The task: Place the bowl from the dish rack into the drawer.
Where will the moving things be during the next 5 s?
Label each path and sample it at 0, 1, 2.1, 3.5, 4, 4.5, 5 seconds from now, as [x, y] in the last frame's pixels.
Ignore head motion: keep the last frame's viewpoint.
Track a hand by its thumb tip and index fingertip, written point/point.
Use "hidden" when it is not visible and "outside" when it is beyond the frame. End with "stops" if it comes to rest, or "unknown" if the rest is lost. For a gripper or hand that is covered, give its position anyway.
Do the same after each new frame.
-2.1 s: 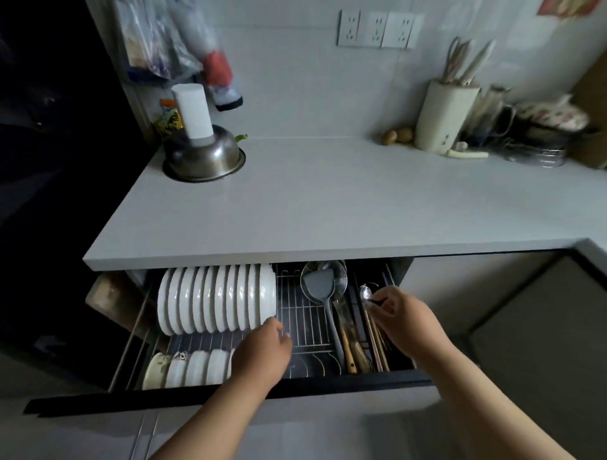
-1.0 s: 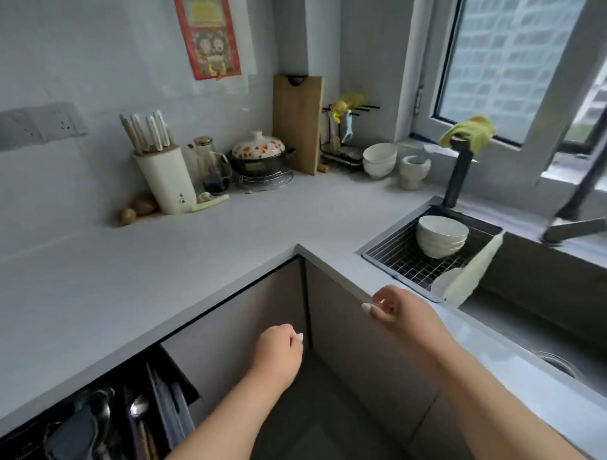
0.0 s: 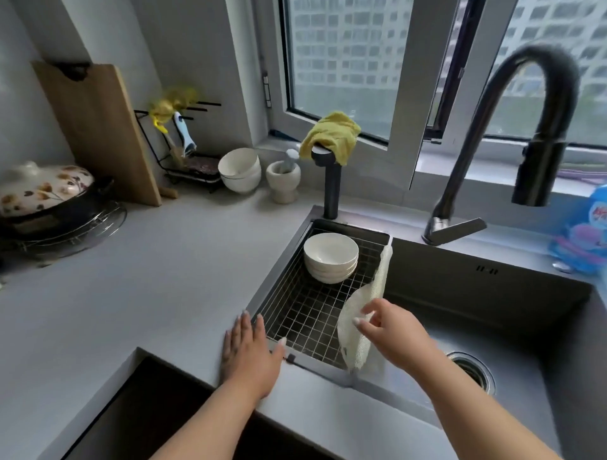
white ceramic bowl: [331, 251] [331, 243] outside hidden hidden hidden hidden
left hand: [281, 333]/[255, 307] [278, 318]/[258, 286] outside unknown
right hand: [352, 315]/[360, 308] [327, 261]/[335, 264] outside/[251, 421] unknown

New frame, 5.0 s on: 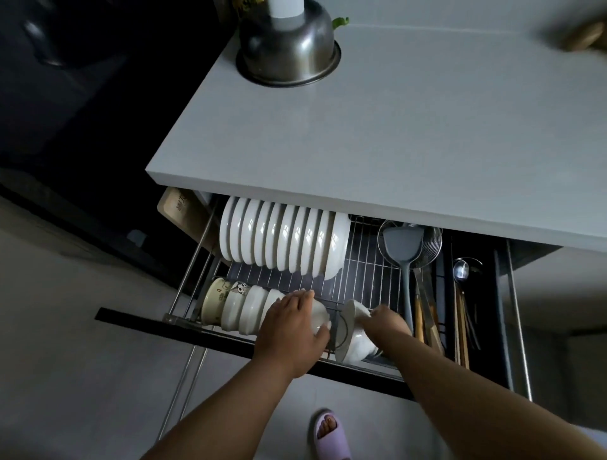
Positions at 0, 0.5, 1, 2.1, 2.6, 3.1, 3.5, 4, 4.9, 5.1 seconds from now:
left hand: [326, 317]/[311, 284] [373, 314]/[360, 289] outside/[585, 336] outside outside outside outside outside unknown
right hand: [357, 317]/[367, 322] [468, 323]/[468, 329] outside outside outside outside outside outside unknown

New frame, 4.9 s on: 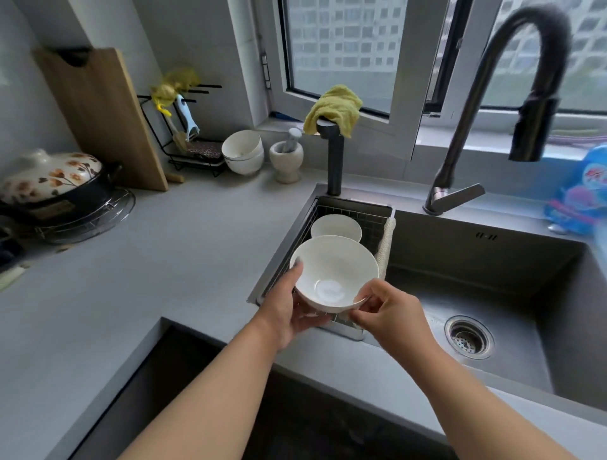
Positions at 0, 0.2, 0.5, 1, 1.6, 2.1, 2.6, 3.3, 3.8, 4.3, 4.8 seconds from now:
white ceramic bowl: [333, 273] [318, 295] [269, 349] outside outside outside outside outside outside outside hidden
left hand: [303, 259]/[318, 272] [294, 295]/[306, 300] [227, 377]/[252, 373] outside unknown
right hand: [345, 316]/[359, 308] [335, 343]/[344, 328] [309, 381]/[319, 345] outside outside unknown

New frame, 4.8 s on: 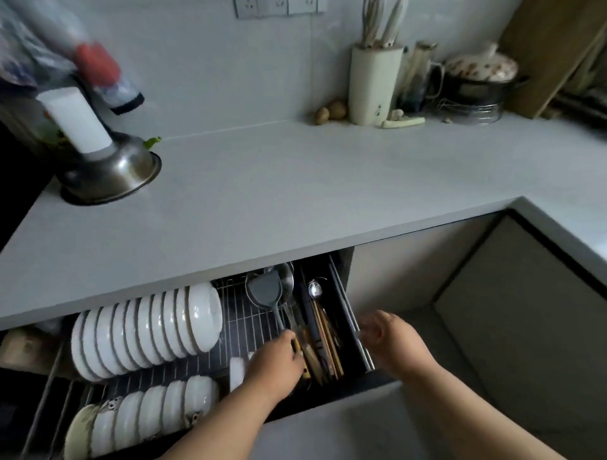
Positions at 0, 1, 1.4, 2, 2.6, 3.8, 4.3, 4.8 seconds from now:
white ceramic bowl: outside outside outside outside outside outside outside [515, 288]
left hand: [300, 347]/[297, 329] outside/[606, 293] outside outside outside outside outside [454, 272]/[460, 284]
right hand: [358, 331]/[364, 327] outside outside outside outside outside outside [540, 287]/[524, 291]

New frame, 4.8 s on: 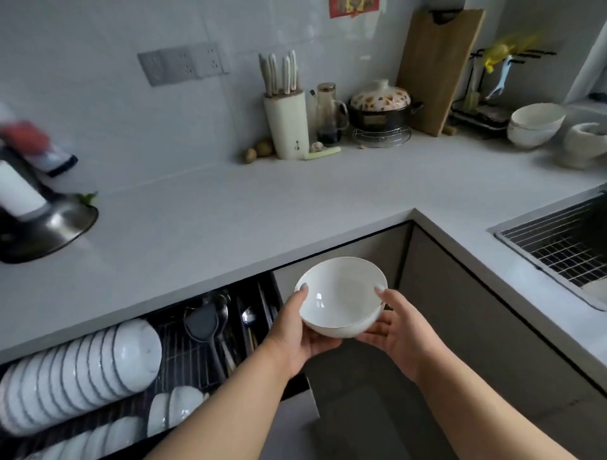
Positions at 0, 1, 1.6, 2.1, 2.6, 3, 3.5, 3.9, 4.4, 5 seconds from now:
white ceramic bowl: [340, 296] [185, 377] [181, 394] [181, 401] [176, 403] [165, 401] [138, 374] [138, 374] [138, 374] hidden
black-edged drawer with wire rack: [156, 381] [156, 381] [156, 381] [156, 381] [156, 381] [156, 381] [156, 381] [140, 381] [135, 364] [144, 346]
left hand: [310, 286]/[323, 296] [131, 407]/[117, 384] [135, 410]/[124, 380] [126, 411]/[127, 382] [127, 411]/[127, 384] [127, 409]/[127, 380] [135, 391]/[129, 365] [135, 378]/[134, 364] [154, 359]/[138, 312] [158, 313]/[134, 280]
right hand: [373, 293]/[365, 297] [196, 368]/[226, 350] [188, 392]/[222, 366] [191, 399]/[225, 375] [187, 403]/[223, 378] [180, 389]/[211, 369] [172, 380]/[193, 358] [179, 355]/[202, 350] [164, 339]/[185, 297] [181, 316]/[183, 278]

